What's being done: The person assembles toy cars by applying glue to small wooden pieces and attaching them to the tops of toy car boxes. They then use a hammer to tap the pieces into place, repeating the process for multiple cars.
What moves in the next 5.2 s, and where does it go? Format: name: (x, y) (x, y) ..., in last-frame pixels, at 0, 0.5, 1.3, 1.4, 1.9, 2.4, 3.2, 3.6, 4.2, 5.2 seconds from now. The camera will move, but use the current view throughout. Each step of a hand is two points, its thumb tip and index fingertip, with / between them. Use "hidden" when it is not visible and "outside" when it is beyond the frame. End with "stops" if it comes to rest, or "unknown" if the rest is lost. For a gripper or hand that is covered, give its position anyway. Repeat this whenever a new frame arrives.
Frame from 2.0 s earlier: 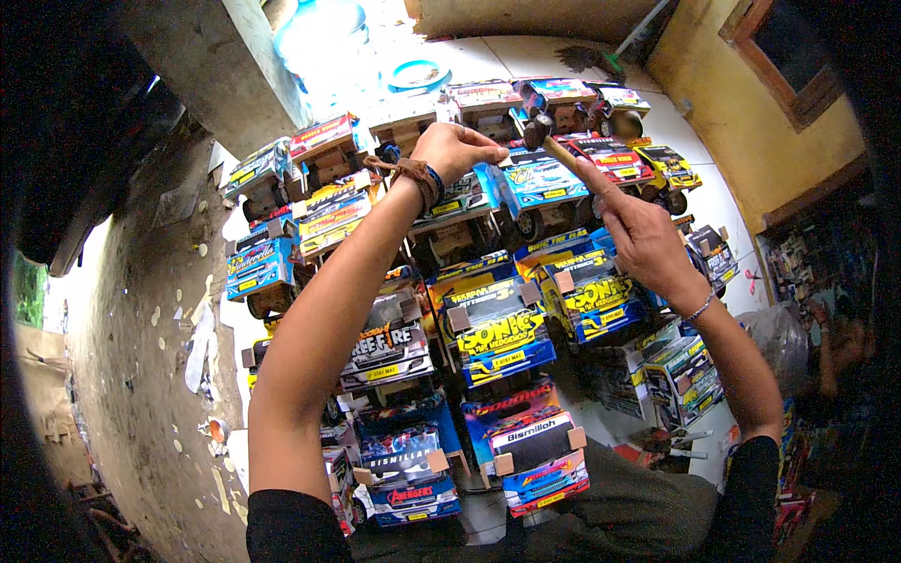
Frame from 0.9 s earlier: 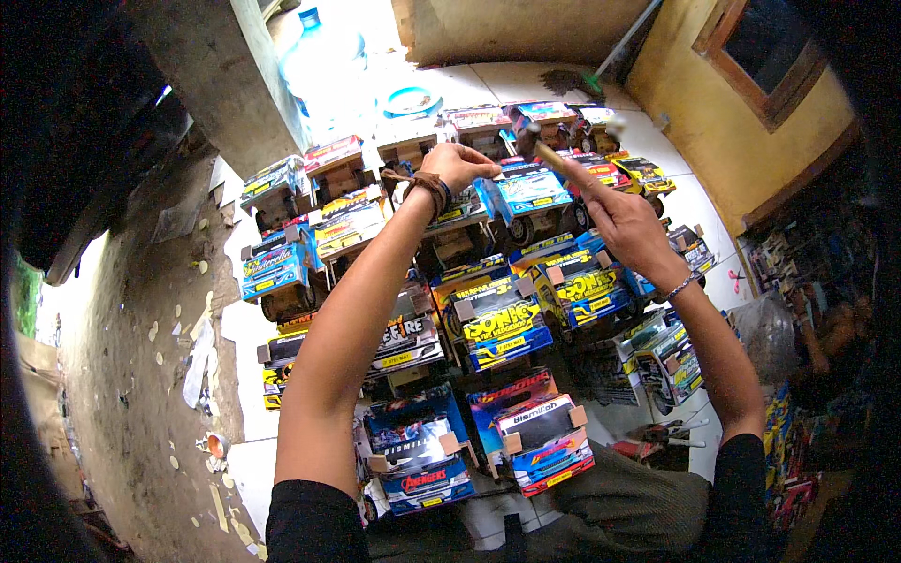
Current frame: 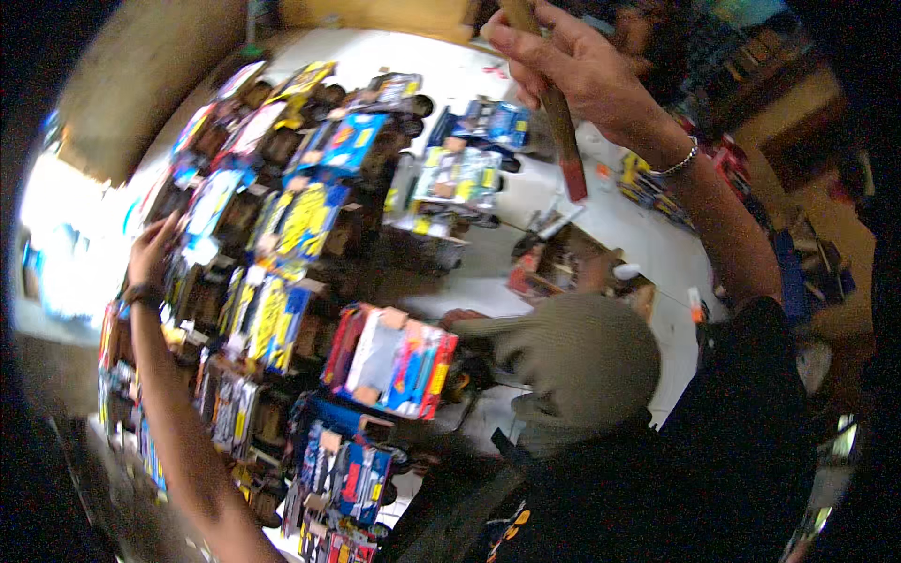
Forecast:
wooden-handled hammer: (542, 70) (685, 137) (634, 272) (633, 273) (634, 275) (639, 260) (601, 148) (585, 173) (538, 129) (486, 134)
small wooden piece: hidden hidden hidden hidden hidden hidden (563, 157) (544, 209) (305, 157) (235, 146)
left hand: (170, 216)/(176, 220) (354, 164)/(351, 153) (538, 297)/(529, 285) (540, 300)/(536, 288) (541, 276)/(537, 275) (570, 262)/(568, 249) (578, 159)/(552, 145) (553, 221)/(538, 205) (290, 157)/(290, 155) (233, 144)/(227, 149)
right hand: (504, 46)/(493, 45) (665, 119)/(657, 99) (628, 266)/(628, 269) (626, 268)/(627, 270) (627, 268)/(626, 269) (631, 253)/(631, 258) (579, 160)/(566, 164) (543, 178)/(541, 179) (499, 92)/(467, 111) (487, 148)/(467, 160)

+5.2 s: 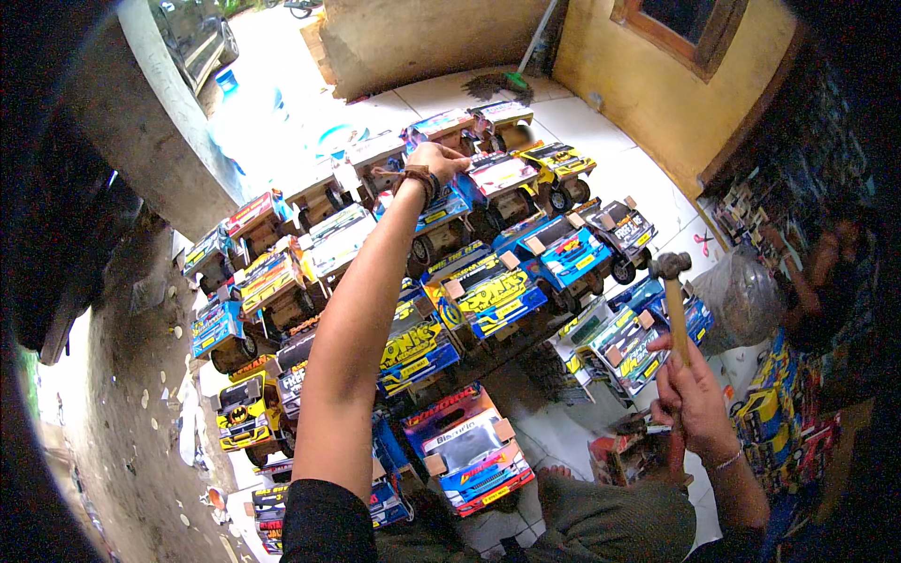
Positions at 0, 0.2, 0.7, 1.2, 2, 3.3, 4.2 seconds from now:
wooden-handled hammer: (679, 338) (656, 283) (551, 169) (543, 163) (545, 167) (536, 166) (835, 416)
left hand: (470, 163)/(461, 162) (469, 164)/(463, 163) (471, 164)/(465, 162) (472, 164)/(466, 162) (472, 163)/(467, 164) (471, 160)/(464, 161) (451, 136)/(438, 133)
right hand: (672, 352)/(650, 347) (650, 301)/(632, 293) (553, 169)/(546, 150) (540, 168)/(531, 148) (544, 168)/(535, 147) (542, 182)/(528, 153) (821, 427)/(833, 411)

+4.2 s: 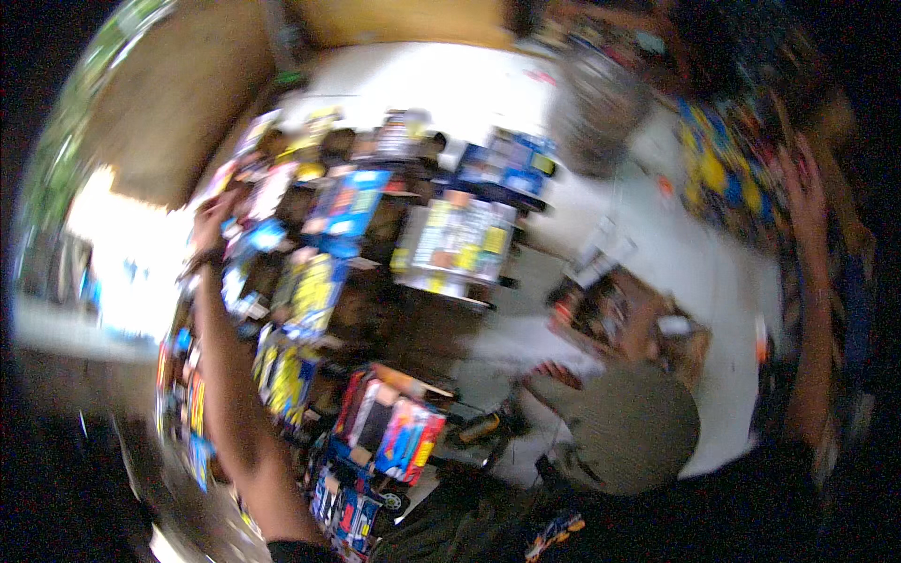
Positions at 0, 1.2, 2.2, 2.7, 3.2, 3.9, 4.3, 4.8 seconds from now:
wooden-handled hammer: (791, 148) (714, 313) (707, 301) (695, 102) (459, 136) (315, 184) (274, 198) (266, 210)
small wooden piece: hidden hidden hidden (333, 174) (249, 222) (257, 218) stops
left hand: (232, 190)/(228, 194) (577, 327)/(572, 326) (623, 306)/(618, 294) (324, 186)/(324, 175) (242, 223)/(246, 220) (249, 218)/(256, 217) stops
right hand: (783, 169)/(785, 144) (705, 319)/(700, 326) (704, 314)/(702, 308) (688, 139)/(677, 123) (448, 171)/(450, 182) (315, 215)/(330, 221) (281, 211)/(295, 205) (278, 220)/(264, 199)

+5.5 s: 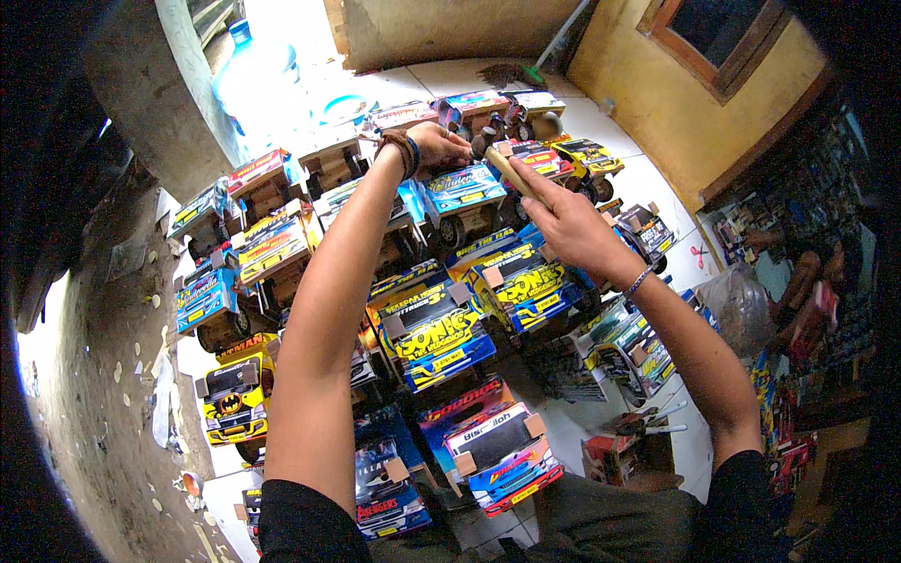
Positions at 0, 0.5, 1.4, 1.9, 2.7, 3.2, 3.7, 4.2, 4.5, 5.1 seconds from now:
wooden-handled hammer: (517, 179) (517, 165) (531, 144) (528, 149) (511, 160) (519, 145) (510, 149) (642, 186) (820, 405) (677, 499)
left hand: (474, 152)/(472, 154) (471, 154)/(468, 156) (475, 153)/(474, 155) (474, 148)/(476, 153) (467, 151)/(465, 152) (474, 147)/(472, 153) (466, 150)/(463, 151) (476, 150)/(477, 156) (456, 145)/(457, 142) (623, 436)/(631, 433)
right hand: (527, 201)/(518, 160) (529, 195)/(518, 153) (543, 174)/(537, 131) (539, 184)/(532, 147) (527, 189)/(506, 152) (537, 178)/(513, 140) (528, 184)/(507, 147) (655, 218)/(649, 163) (805, 410)/(823, 386) (670, 505)/(662, 505)

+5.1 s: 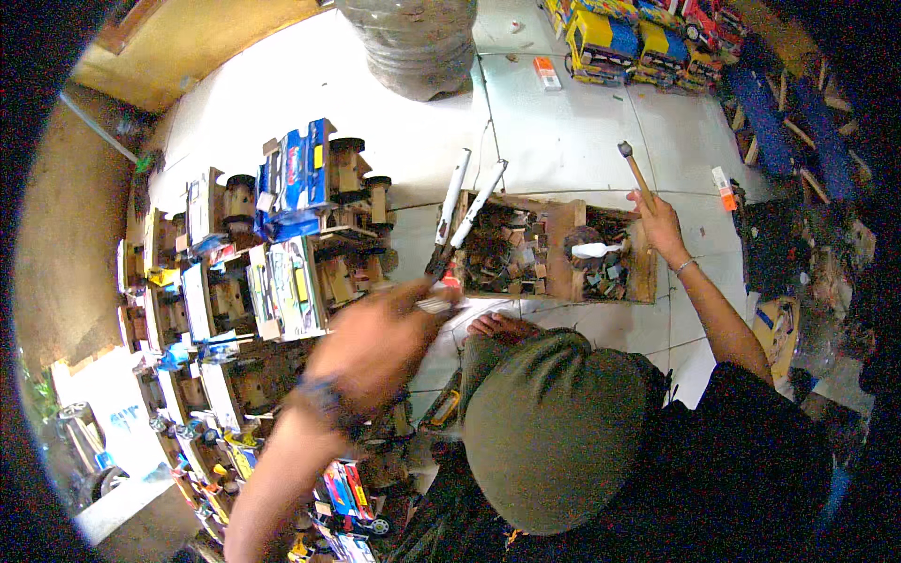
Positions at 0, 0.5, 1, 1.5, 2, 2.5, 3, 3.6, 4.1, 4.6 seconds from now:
wooden-handled hammer: (639, 180) (635, 195) (636, 193) (638, 173) outside (159, 231) (181, 210) (153, 227) (143, 242) (144, 279)
small wooden piece: hidden hidden (512, 237) (364, 275) (144, 347) (147, 288) (156, 279) stops
left hand: (403, 331)/(416, 306) (511, 239)/(498, 240) (504, 250)/(490, 236) (360, 296)/(354, 271) (148, 363)/(143, 340) (142, 292)/(143, 287) (151, 283)/(153, 281) stops
right hand: (638, 196)/(635, 200) (637, 208)/(633, 198) (636, 208)/(634, 199) (641, 186)/(638, 182) outside (163, 265)/(186, 259) (183, 240)/(203, 241) (156, 255)/(187, 255) (149, 250)/(154, 236) (156, 274)/(137, 274)

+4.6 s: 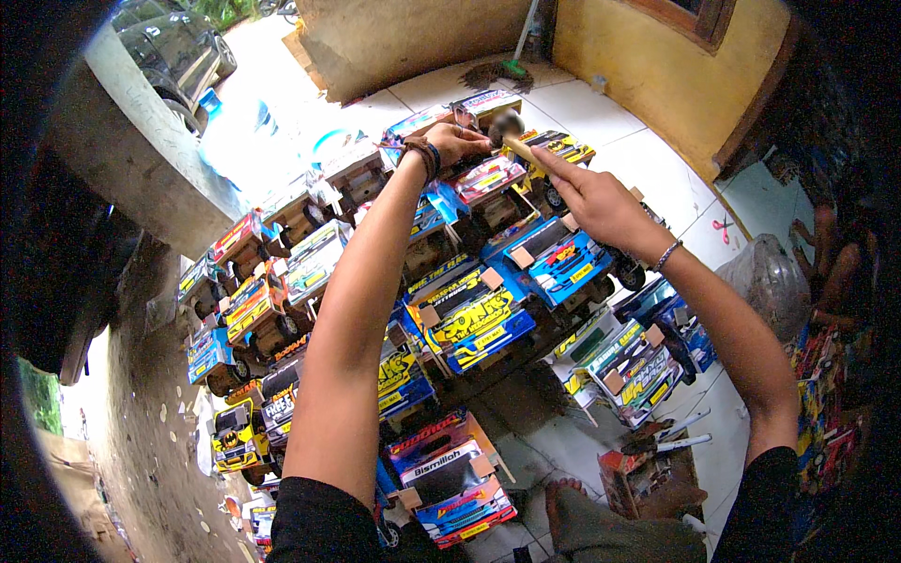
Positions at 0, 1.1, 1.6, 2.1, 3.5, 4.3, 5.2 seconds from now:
wooden-handled hammer: (541, 162) (538, 136) (535, 140) (523, 141) (714, 517) stops
left hand: (489, 147)/(486, 146) (486, 145)/(486, 144) (486, 145)/(487, 142) (484, 149)/(477, 140) (633, 251)/(662, 234) (618, 474)/(622, 472) (608, 499)/(624, 483)
right hand: (557, 181)/(540, 149) (559, 177)/(541, 137) (557, 178)/(538, 137) (552, 176)/(529, 143) (706, 521)/(700, 526) (713, 515)/(702, 518) (699, 518)/(702, 513)

